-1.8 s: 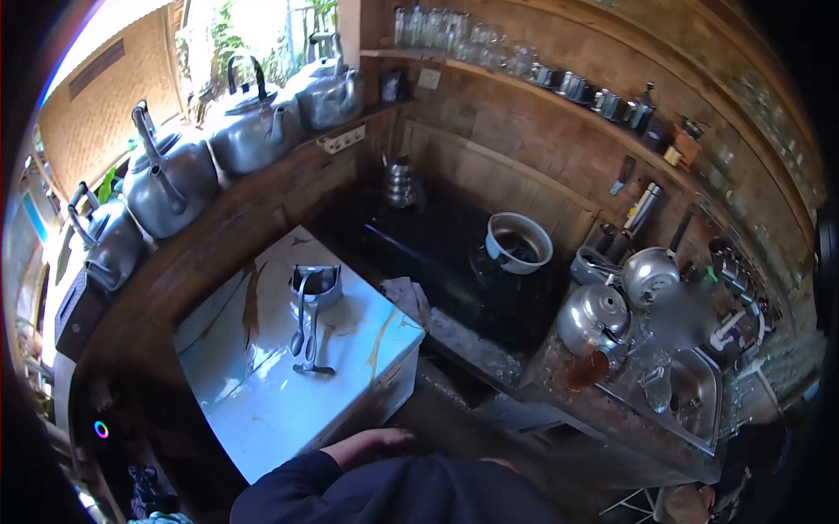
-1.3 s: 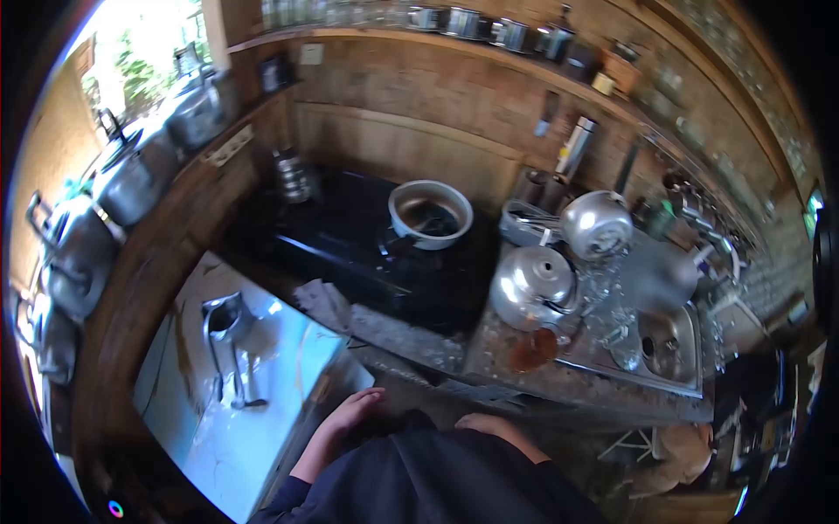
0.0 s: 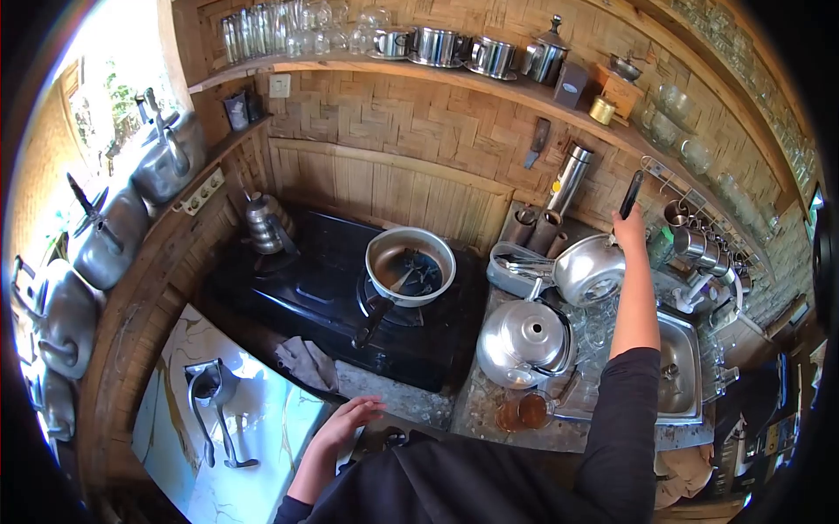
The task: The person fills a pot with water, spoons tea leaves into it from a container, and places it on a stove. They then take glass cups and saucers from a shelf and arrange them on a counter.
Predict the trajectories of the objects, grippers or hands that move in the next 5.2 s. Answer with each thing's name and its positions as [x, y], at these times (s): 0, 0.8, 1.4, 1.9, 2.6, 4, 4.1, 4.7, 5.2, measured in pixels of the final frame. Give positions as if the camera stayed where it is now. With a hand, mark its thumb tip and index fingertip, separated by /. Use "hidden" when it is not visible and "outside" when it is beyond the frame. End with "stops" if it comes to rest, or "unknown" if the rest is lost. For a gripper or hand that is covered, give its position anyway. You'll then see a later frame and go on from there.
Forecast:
steel saucepan with black handle: [590, 270] [617, 279] [672, 444] [673, 515] [704, 388] [683, 349] [683, 351] [675, 351] [674, 349]
left hand: [367, 404]/[380, 399] [393, 398]/[407, 400] [437, 466]/[443, 476] [637, 512]/outside [698, 420]/[699, 422] [704, 381]/[696, 391] stops
right hand: [613, 211]/[632, 203] [671, 223]/[680, 204] [749, 438]/[769, 399] outside/[692, 520] [701, 447]/[703, 440] [697, 316]/[696, 316] [695, 318]/[694, 317] [693, 326]/[691, 321] [694, 325]/[686, 323]

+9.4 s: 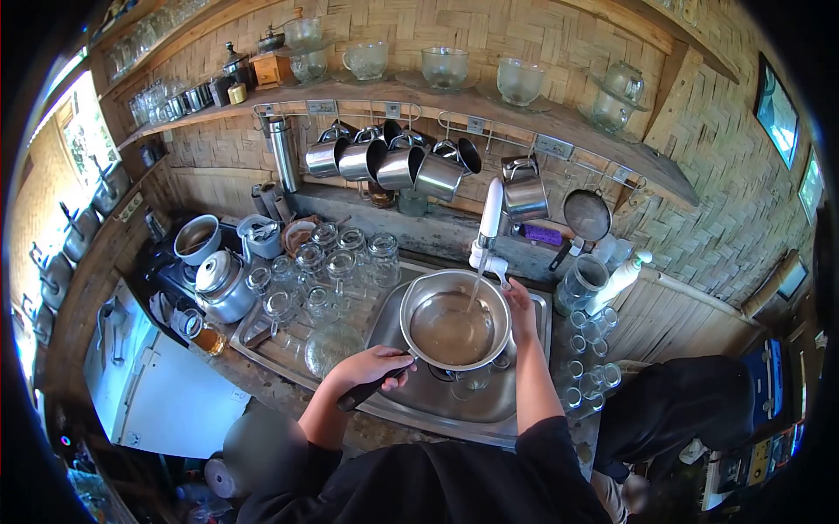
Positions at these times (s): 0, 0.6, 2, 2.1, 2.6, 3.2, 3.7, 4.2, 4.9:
right hand: [505, 294]/[507, 281] [506, 292]/[508, 279] [517, 327]/[490, 321] [512, 330]/[490, 324] [508, 336]/[490, 329] [510, 335]/[492, 327] [510, 334]/[492, 327] [516, 326]/[495, 319] [501, 281]/[497, 280]

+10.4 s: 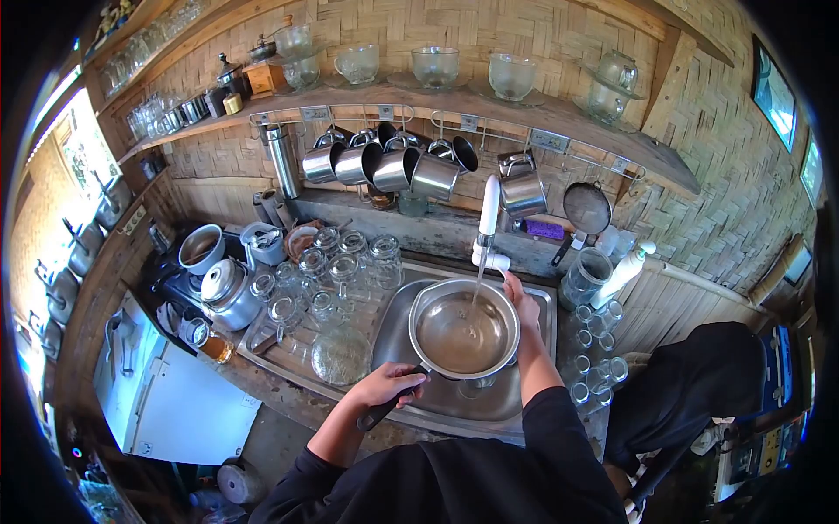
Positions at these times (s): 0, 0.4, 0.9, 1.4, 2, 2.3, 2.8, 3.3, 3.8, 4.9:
steel saucepan with black handle: [464, 329] [463, 329] [463, 330] [461, 331] [459, 332] [460, 331] [453, 335] [390, 380] [243, 513] hidden
white tap lever: [505, 269] [505, 269] [505, 269] [505, 269] [511, 261] [509, 252] [507, 252] [507, 252] hidden hidden
left hand: [424, 376]/[429, 384] [423, 378]/[428, 385] [423, 379]/[428, 385] [422, 378]/[424, 389] [422, 379]/[425, 387] [421, 379]/[427, 386] [412, 381]/[416, 387] [343, 446]/[358, 449] outside unknown
right hand: [504, 287]/[509, 275] [504, 287]/[509, 275] [504, 287]/[509, 274] [505, 285]/[509, 273] [512, 252]/[516, 255] [509, 240]/[512, 251] [487, 274]/[489, 297] [447, 336]/[436, 320] [260, 465]/[258, 456] unknown

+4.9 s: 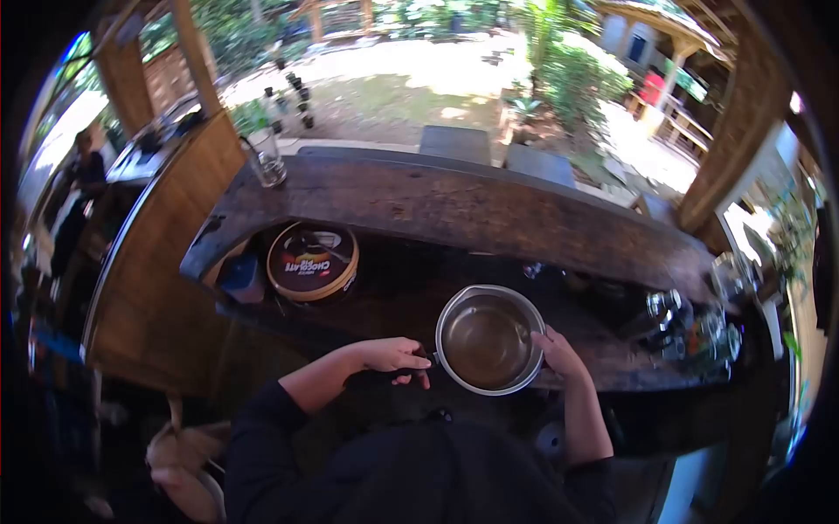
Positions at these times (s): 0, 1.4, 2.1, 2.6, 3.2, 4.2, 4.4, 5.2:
steel saucepan with black handle: [490, 339] [432, 297] stops
round tan tea container: [316, 279] [307, 273] [321, 296] [314, 278] stops
round Chocolate Pie lid: [312, 258] [309, 259] [334, 289] [330, 283] [259, 252] [269, 260] [275, 261] [285, 264]
metal spoon: [309, 257] [309, 257] [355, 268] [416, 265] [354, 265] [335, 273] [332, 277] [351, 269]
left hand: [429, 363]/[422, 371] [283, 249]/[277, 241] [301, 257]/[307, 247] [298, 249]/[307, 242] [241, 251]/[244, 238] [260, 262]/[276, 246] [266, 262]/[281, 245] [276, 261]/[291, 246]
right hand: [535, 334]/[528, 330] [326, 252]/[349, 229] [381, 288]/[381, 280] [449, 264]/[444, 261] [363, 262]/[365, 258] [336, 267]/[338, 269] [338, 268]/[341, 269] [366, 255]/[371, 255]

